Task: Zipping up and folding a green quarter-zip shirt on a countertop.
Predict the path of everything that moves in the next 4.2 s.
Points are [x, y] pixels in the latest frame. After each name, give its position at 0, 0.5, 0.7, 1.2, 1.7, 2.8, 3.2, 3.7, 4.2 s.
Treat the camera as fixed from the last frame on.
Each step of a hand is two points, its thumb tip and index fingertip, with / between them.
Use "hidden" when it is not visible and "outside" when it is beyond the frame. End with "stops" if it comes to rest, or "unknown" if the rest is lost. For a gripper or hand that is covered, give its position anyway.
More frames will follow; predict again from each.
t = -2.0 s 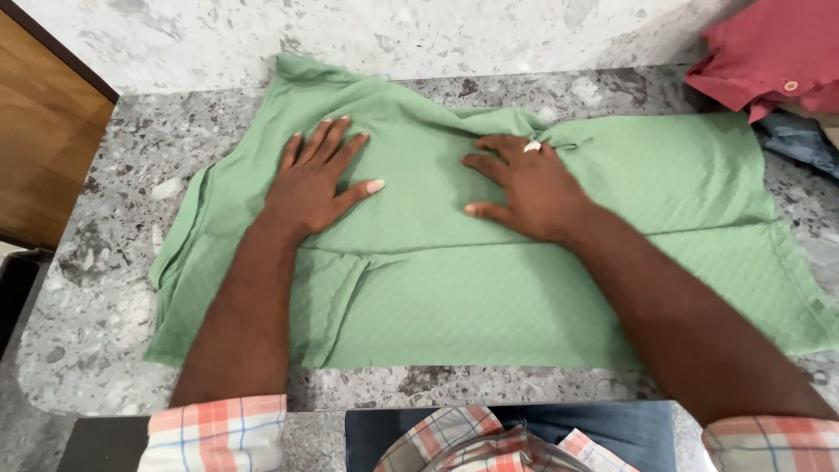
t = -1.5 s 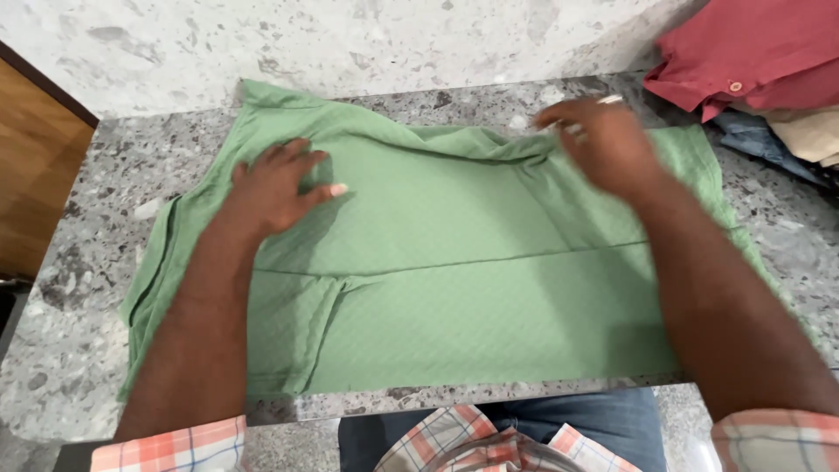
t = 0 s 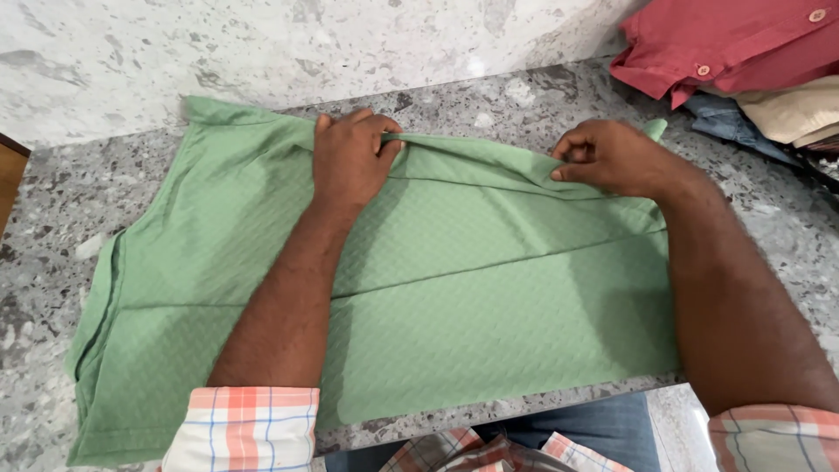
green quarter-zip shirt: [419, 269] [429, 253] [432, 251] [428, 263] [425, 274] [425, 272] [422, 265] [425, 270] [429, 268]
left hand: [402, 147]/[399, 136] [431, 168]/[405, 102] [438, 172]/[408, 112] [415, 192]/[393, 139] [416, 185]/[395, 136] [479, 189]/[461, 138] [477, 188]/[460, 136] [484, 190]/[454, 130] [420, 176]/[406, 133]
right hand: [554, 182]/[550, 163] [557, 139]/[569, 82] [535, 154]/[543, 109] [488, 187]/[503, 129] [615, 132]/[623, 100] [625, 110]/[643, 74] [624, 117]/[635, 93] [565, 132]/[593, 84] [504, 167]/[521, 120]

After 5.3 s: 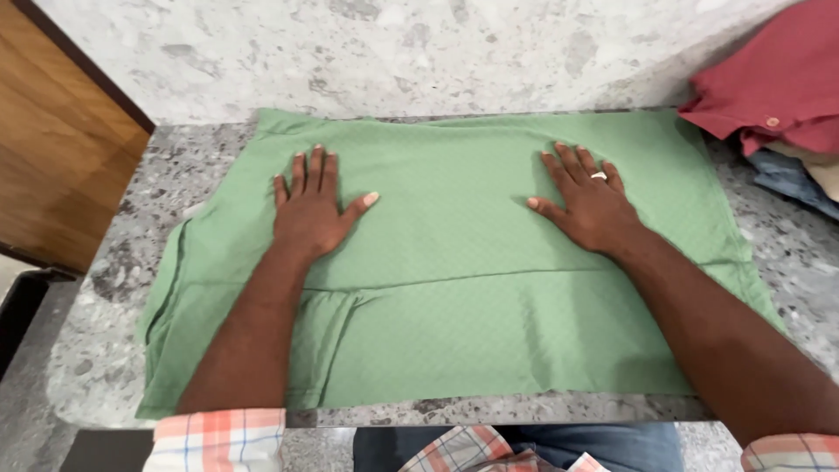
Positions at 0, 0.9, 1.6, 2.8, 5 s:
green quarter-zip shirt: [459, 256] [471, 269] [453, 274] [485, 272] [464, 263]
left hand: [372, 200]/[330, 152] [313, 200]/[277, 194] [281, 198]/[268, 200] [260, 195]/[252, 159] [435, 205]/[441, 185]
right hand: [531, 207]/[546, 156] [364, 128]/[354, 118] [293, 151]/[300, 128] [362, 185]/[350, 153] unknown

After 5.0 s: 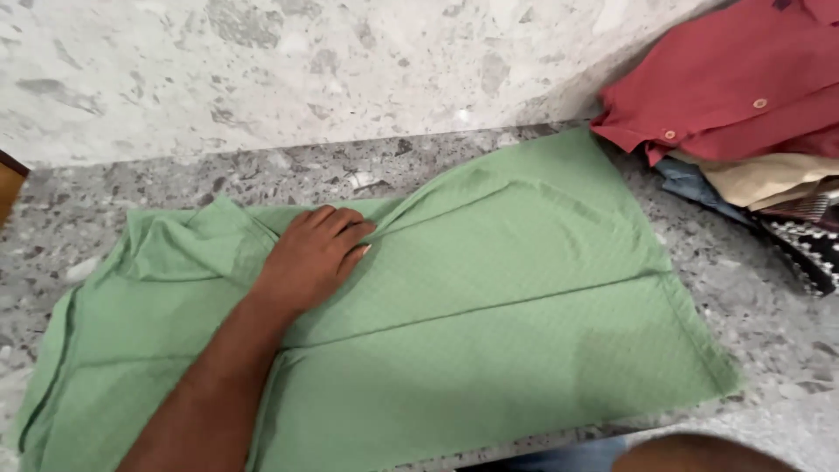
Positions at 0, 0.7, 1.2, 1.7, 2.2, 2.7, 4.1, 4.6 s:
green quarter-zip shirt: [400, 308] [398, 312] [400, 314] [427, 313] [407, 324] [409, 320] [405, 323] [412, 317]
left hand: [365, 253]/[369, 231] [344, 253]/[363, 232] [302, 233]/[296, 213] [69, 222]/[83, 250] [137, 237]/[119, 253] [134, 220]/[117, 223] [132, 244]/[100, 253] [141, 251]/[126, 247]

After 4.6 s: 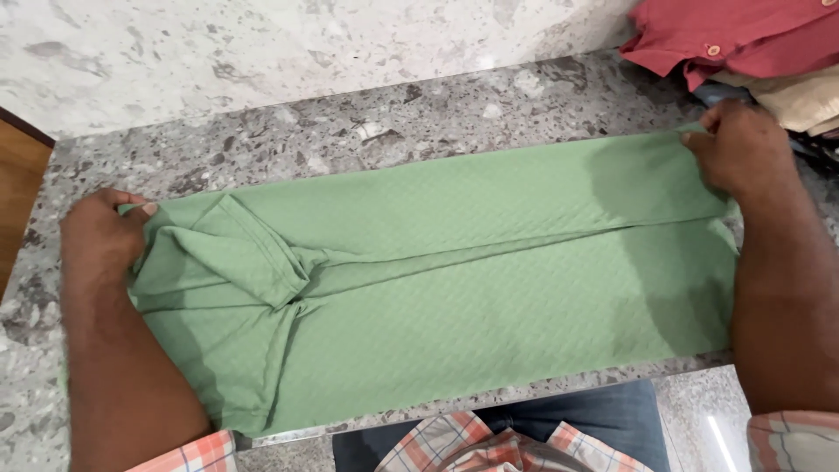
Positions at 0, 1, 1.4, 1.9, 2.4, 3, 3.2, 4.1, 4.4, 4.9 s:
green quarter-zip shirt: [426, 269] [402, 215] [399, 221] [394, 220] [395, 226] [396, 219] [400, 210] [405, 217] [395, 214] [398, 219]
left hand: [154, 210]/[140, 206] [339, 212]/[355, 185] [298, 218]/[310, 195] [284, 237]/[305, 217] [313, 230]/[302, 223] [397, 175]/[399, 135] [402, 181]/[379, 130] [413, 182]/[369, 124] [403, 181]/[352, 125] [293, 152]/[259, 124]
right hand: [679, 141]/[707, 130] [520, 180]/[485, 157] [571, 152]/[557, 137] [632, 149]/[620, 140] [667, 169]/[636, 168] [477, 171]/[457, 137] [476, 170]/[482, 112] [477, 175]/[498, 111] [473, 173]/[490, 112] [493, 164]/[515, 109]

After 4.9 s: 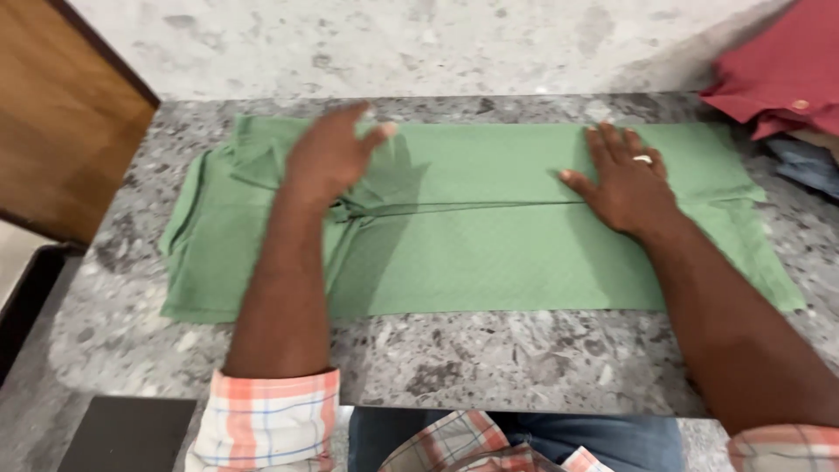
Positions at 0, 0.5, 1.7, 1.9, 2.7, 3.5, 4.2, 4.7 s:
left hand: [388, 136]/[360, 109] [309, 152]/[294, 138] [241, 151]/[228, 125] [250, 153]/[236, 139] [242, 147]/[221, 159] [254, 158]/[232, 165] [288, 153]/[264, 114] [305, 155]/[257, 120]
right hand: [565, 177]/[593, 129] [379, 226]/[377, 185] [361, 159]/[342, 129] [360, 170]/[347, 126] [354, 173]/[357, 127] [355, 176]/[361, 133] [341, 178]/[346, 127] [358, 175]/[383, 126]

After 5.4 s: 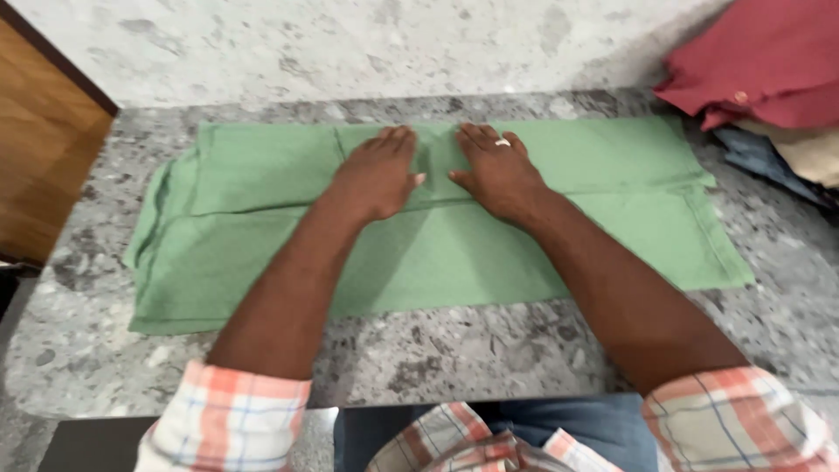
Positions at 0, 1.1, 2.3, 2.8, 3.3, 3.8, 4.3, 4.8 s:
green quarter-zip shirt: [439, 212] [434, 205] [400, 188] [397, 189] [398, 190] [398, 186] stops
left hand: [419, 176]/[407, 131] [444, 176]/[397, 122] [510, 198]/[510, 173] [487, 185]/[480, 171] [477, 174]/[465, 169] [474, 175]/[455, 171] [462, 178]/[447, 167] [462, 181]/[444, 159]
right hand: [457, 176]/[463, 133] [581, 158]/[619, 115] [653, 167]/[667, 166] [648, 167]/[663, 162] [663, 153]/[672, 149] [655, 143]/[665, 142] [649, 143]/[666, 139] [628, 132]/[646, 120]

